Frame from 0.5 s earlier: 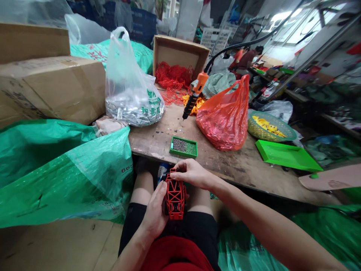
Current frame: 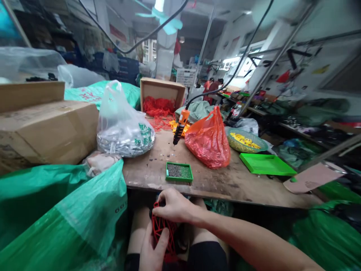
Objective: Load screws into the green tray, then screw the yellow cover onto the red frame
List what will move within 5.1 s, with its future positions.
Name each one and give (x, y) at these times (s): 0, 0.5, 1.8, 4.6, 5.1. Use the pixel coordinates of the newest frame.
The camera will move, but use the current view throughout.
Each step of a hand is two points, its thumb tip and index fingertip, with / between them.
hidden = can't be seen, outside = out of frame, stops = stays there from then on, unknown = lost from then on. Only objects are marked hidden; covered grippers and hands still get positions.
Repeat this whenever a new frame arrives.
red toy car frame with black chassis: (163, 230) (165, 234) (183, 221) hidden hidden
right hand: (155, 213)/(157, 215) (153, 216)/(157, 213) (188, 218)/(182, 205) unknown

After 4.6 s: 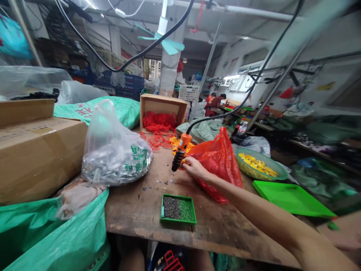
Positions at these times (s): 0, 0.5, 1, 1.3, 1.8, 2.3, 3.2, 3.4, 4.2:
yellow plastic cover: hidden (218, 213) (216, 213) (215, 212) (211, 241) outside outside outside outside

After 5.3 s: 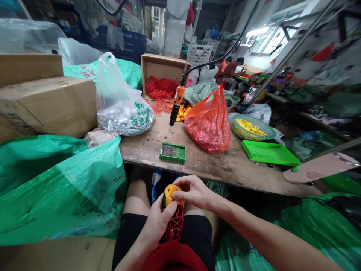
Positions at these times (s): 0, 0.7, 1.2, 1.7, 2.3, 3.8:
red toy car frame with black chassis: (175, 220) (172, 215) (169, 208) (169, 196) (173, 190) (175, 185)
yellow plastic cover: (173, 195) (169, 191) (167, 185) (167, 180) (172, 177) (174, 172)
orange electric screwdriver: (178, 102) (178, 102) (178, 102) (178, 102) (187, 109) (192, 126)
left hand: (177, 198)/(176, 193) (173, 194)/(172, 189) (170, 185)/(170, 186) (167, 177)/(173, 186) (172, 173)/(177, 183) (175, 167)/(179, 179)
right hand: (168, 197)/(168, 194) (165, 190)/(163, 190) (166, 189)/(162, 182) (177, 128)/(181, 124) (178, 111)/(179, 110) (181, 125)/(185, 129)

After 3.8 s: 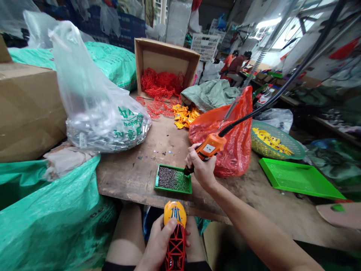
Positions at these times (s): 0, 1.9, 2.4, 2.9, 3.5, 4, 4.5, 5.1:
orange electric screwdriver: (205, 151) hidden (235, 215) (231, 215) (220, 205) (215, 160) stops

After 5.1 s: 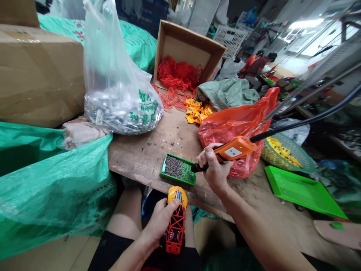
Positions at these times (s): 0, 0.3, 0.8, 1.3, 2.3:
orange electric screwdriver: (227, 154) (239, 165) (231, 177) (220, 174) (224, 147)
right hand: (204, 146)/(208, 150) (211, 153)/(214, 164) (199, 170)/(201, 177) (190, 169)/(195, 173) (202, 141)/(205, 144)

